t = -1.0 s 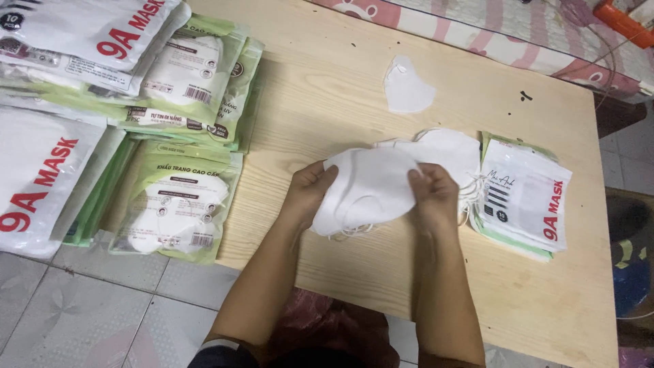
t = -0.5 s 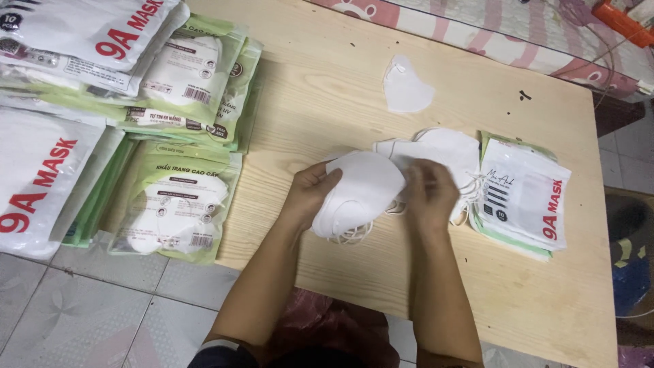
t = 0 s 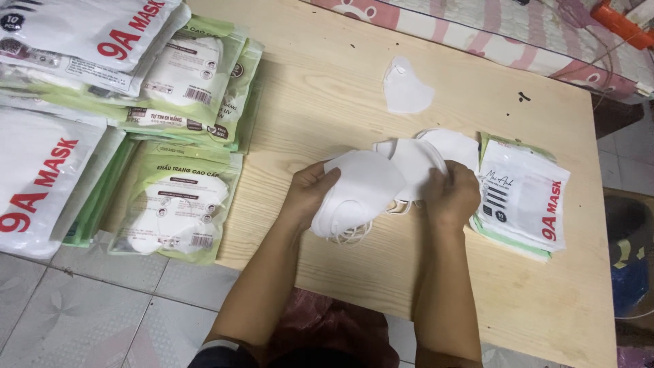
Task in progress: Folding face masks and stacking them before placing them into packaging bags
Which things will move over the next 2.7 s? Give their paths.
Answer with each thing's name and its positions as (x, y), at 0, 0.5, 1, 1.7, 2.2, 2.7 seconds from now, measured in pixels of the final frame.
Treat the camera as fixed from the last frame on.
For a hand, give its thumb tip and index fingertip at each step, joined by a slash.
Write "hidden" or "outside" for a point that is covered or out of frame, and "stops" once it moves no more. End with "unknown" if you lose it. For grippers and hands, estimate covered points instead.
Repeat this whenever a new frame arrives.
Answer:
white face mask: (418, 168) (443, 167) (371, 191) (357, 185) hidden hidden
white face mask: hidden hidden (410, 156) (420, 167) (427, 178) (365, 194)
right hand: (435, 171)/(445, 165) (483, 169)/(483, 164) (402, 175)/(403, 168) (431, 175)/(455, 159) (465, 162)/(467, 164) (391, 174)/(394, 172)

